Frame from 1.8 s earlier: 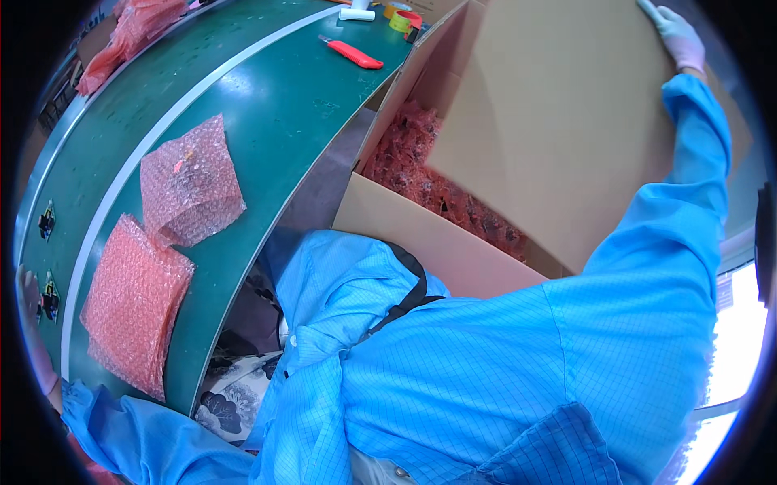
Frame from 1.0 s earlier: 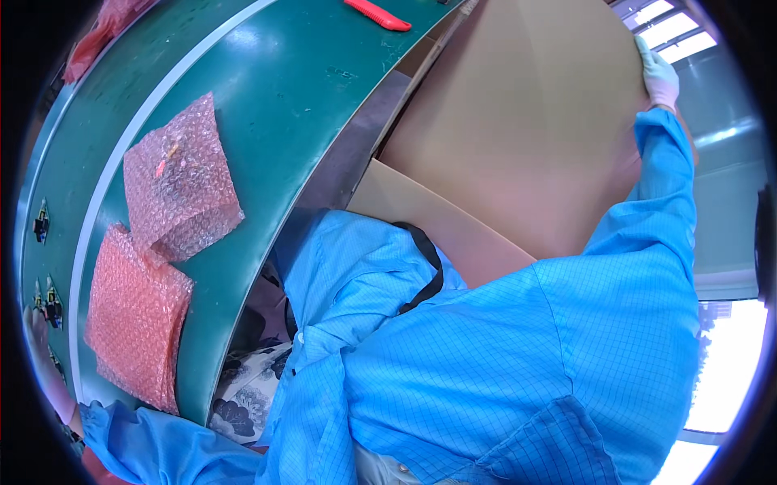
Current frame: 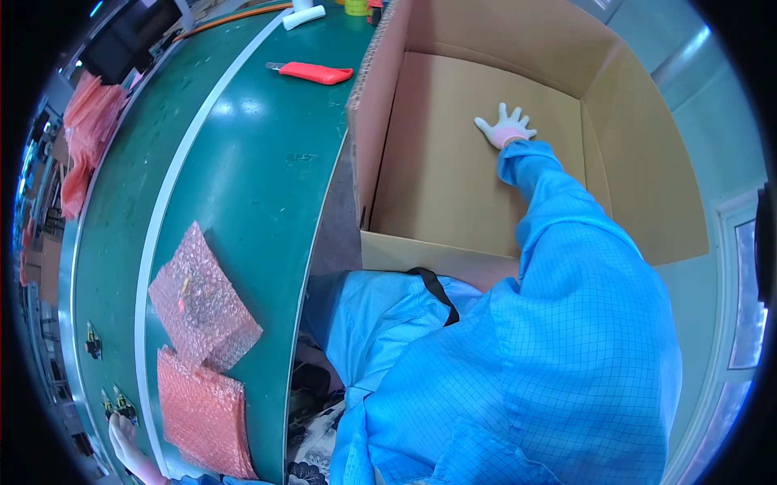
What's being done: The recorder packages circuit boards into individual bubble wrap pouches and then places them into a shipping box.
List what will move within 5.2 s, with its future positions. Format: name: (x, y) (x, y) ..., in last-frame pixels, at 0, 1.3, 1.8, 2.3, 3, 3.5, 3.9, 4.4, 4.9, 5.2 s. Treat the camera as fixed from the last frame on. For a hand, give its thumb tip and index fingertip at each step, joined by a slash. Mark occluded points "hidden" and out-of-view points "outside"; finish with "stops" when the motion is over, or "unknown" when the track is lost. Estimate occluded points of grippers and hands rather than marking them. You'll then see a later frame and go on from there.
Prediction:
large cardboard sheet: (467, 158) (471, 170) (440, 169) stops
pink bubble pouch with circuit board inside: (202, 299) (202, 299) (202, 299) (206, 339) (385, 214) (370, 223) stops
green circuit board: (92, 342) (92, 342) (92, 342) (92, 342) (92, 342) (92, 342) (92, 342) (94, 307) (80, 336) (118, 334)
left hand: (109, 424)/(109, 409) (111, 432)/(110, 417) (109, 438)/(105, 425) (112, 431)/(108, 416) (145, 407)/(143, 397) (144, 392)/(137, 379) (187, 365)/(164, 359) (194, 348)/(184, 348) (187, 359)/(161, 360) (205, 383)/(193, 383)
right hand: (476, 122)/(504, 107) (430, 169)/(437, 134) (428, 279)/(420, 281) (218, 316)/(198, 302) (393, 223)/(394, 207) (394, 227)/(383, 207) (238, 387)/(233, 377) (88, 312)/(84, 293) (85, 329)/(77, 319) (136, 321)/(121, 301)

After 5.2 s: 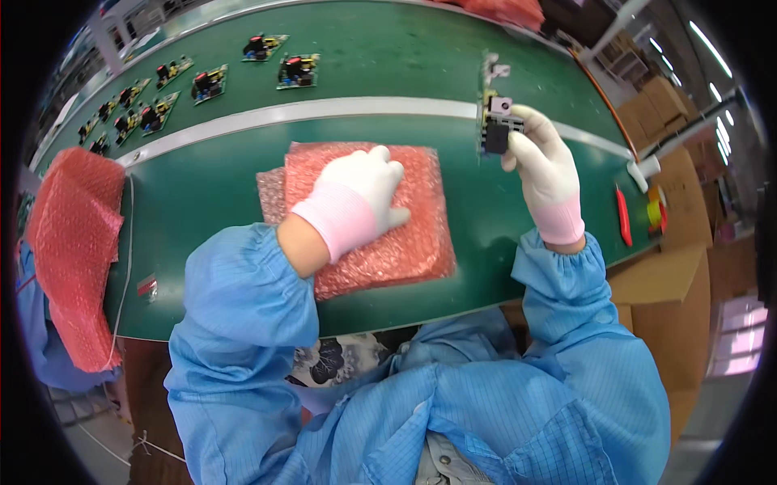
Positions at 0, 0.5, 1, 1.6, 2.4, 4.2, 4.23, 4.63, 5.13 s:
green circuit board: (493, 107) (489, 177) (444, 196) (330, 225) (577, 350) hidden hidden hidden hidden
pink bubble wrap pouch: (368, 216) (368, 211) (393, 224) (351, 221) (576, 350) hidden hidden hidden hidden
green circuit board: (297, 70) (297, 70) (297, 70) (297, 70) (297, 70) (465, 85) (478, 100) (451, 215) (330, 237)
pink bubble wrap pouch: hidden hidden hidden hidden (354, 206) (362, 218) (361, 217) (384, 221) (345, 232)
left hand: (399, 206)/(385, 188) (394, 206)/(382, 200) (399, 187)/(400, 181) (364, 104)/(377, 79) (367, 151)/(373, 143) (397, 199)/(387, 197) (394, 196)/(384, 194) (393, 200)/(397, 190) (310, 105)/(315, 99)
right hand: (509, 134)/(503, 108) (516, 210)/(523, 166) (468, 216)/(457, 142) (391, 215)/(348, 219) (589, 345)/(594, 340) (496, 107)/(498, 66) (511, 137)/(519, 93) (472, 238)/(463, 162) (406, 186)/(358, 196)

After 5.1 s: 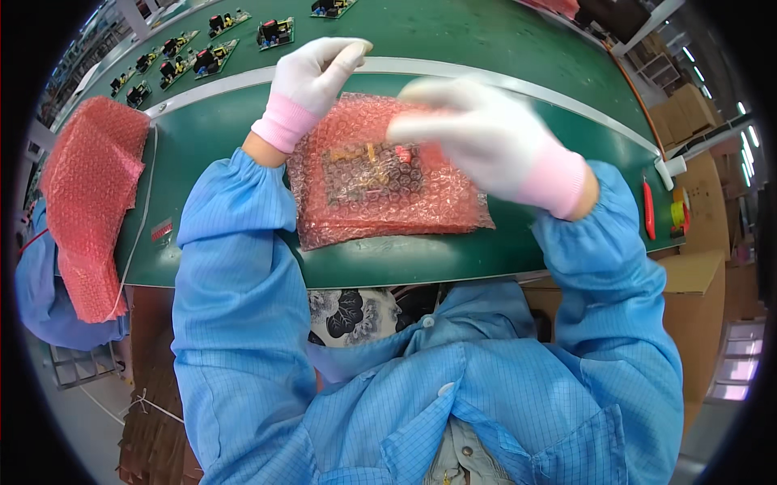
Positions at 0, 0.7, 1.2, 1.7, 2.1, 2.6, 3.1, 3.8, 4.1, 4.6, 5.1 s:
green circuit board: (371, 173) (704, 320) (563, 343) hidden hidden hidden hidden hidden hidden hidden hidden
pink bubble wrap pouch: (388, 170) (706, 317) (564, 341) hidden hidden hidden hidden hidden hidden hidden hidden
green circuit board: (331, 6) (331, 6) (331, 6) (331, 6) (331, 6) (361, 4) (528, 80) (504, 154) (410, 171) (376, 171) (714, 283)
pink bubble wrap pouch: hidden (413, 174) (413, 174) (413, 174) (413, 174) (413, 174) (410, 157) (415, 164) (415, 165) (388, 164) (712, 278)
left hand: (360, 51)/(364, 49) (337, 71)/(344, 65) (318, 69)/(321, 65) (407, 121)/(420, 97) (454, 190)/(461, 150) (467, 186)/(460, 167) (425, 129)/(417, 131) (415, 131)/(417, 124) (422, 129)/(424, 123) (370, 74)/(370, 66) (330, 69)/(335, 63)
right hand: (453, 132)/(406, 133) (721, 318)/(729, 317) (550, 360)/(556, 356) (569, 276)/(564, 258) (379, 22)/(381, 15) outside (557, 119)/(560, 85) (520, 176)/(514, 115) (478, 171)/(473, 100) (437, 162)/(404, 166) (745, 283)/(757, 265)

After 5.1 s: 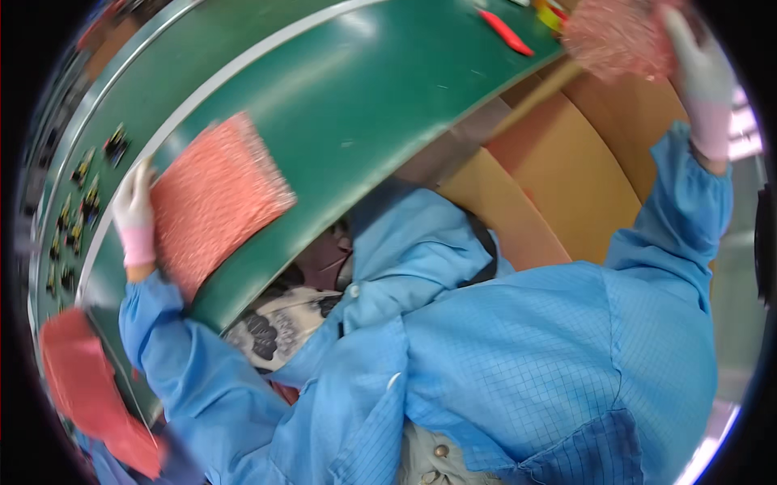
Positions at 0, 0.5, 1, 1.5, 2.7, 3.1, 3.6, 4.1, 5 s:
green circuit board: (619, 36) (565, 257) (539, 230) hidden hidden hidden hidden hidden hidden
pink bubble wrap pouch: (617, 36) (564, 257) (539, 228) hidden hidden hidden hidden hidden hidden
green circuit board: (115, 145) (115, 145) (115, 145) (115, 145) (115, 145) (137, 126) (129, 60) (215, 70) (175, 244)
pink bubble wrap pouch: (218, 200) (218, 200) (218, 200) (218, 200) (218, 200) (218, 200) (193, 199) (191, 202) (176, 225)
left hand: (141, 169)/(145, 158) (127, 184)/(130, 176) (134, 190)/(136, 179) (189, 164)/(183, 141) (233, 167)/(219, 144) (253, 183)/(236, 165) (181, 183)/(178, 184) (192, 182)/(188, 183) (125, 179)/(132, 163)

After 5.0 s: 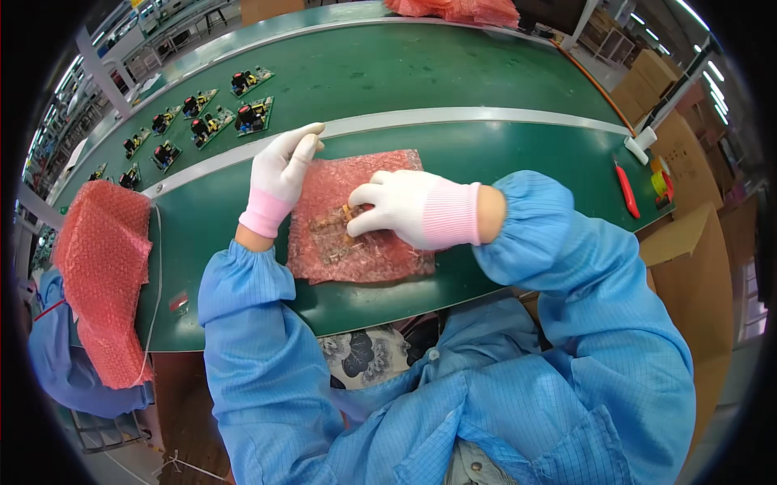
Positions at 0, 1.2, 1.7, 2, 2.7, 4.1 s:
green circuit board: (340, 230) (581, 390) hidden hidden hidden hidden
pink bubble wrap pouch: (361, 218) (590, 387) hidden hidden hidden hidden
green circuit board: (253, 116) (253, 116) (253, 116) (253, 116) (293, 106) (450, 229)
left hand: (311, 137)/(319, 128) (267, 133)/(276, 128) (284, 137)/(288, 127) (423, 220)/(428, 183) (436, 222)/(434, 199) (373, 187)/(376, 180)
right hand: (391, 223)/(362, 228) (569, 409)/(580, 398) (602, 338)/(597, 328) (472, 217)/(457, 204) (290, 104)/(296, 96) (483, 231)/(448, 177)

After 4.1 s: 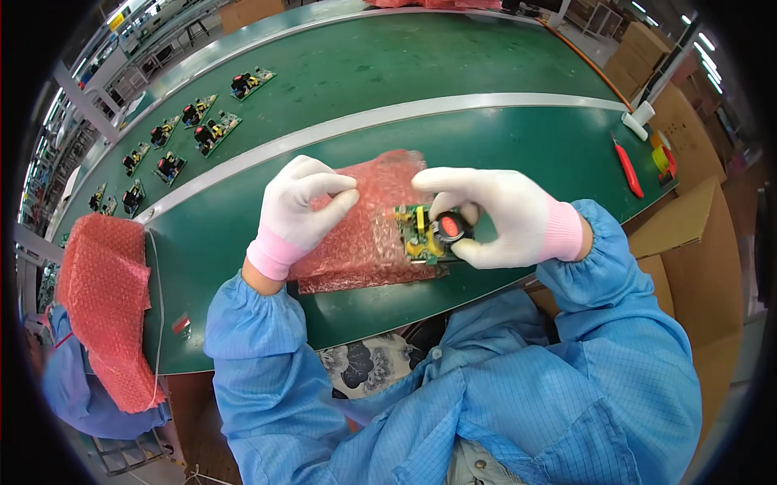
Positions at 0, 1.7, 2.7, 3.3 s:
green circuit board: (431, 233) (329, 236) stops
right hand: (466, 232)/(421, 179) (503, 213)/(498, 181) (489, 216)/(482, 190) (487, 218)/(478, 194)

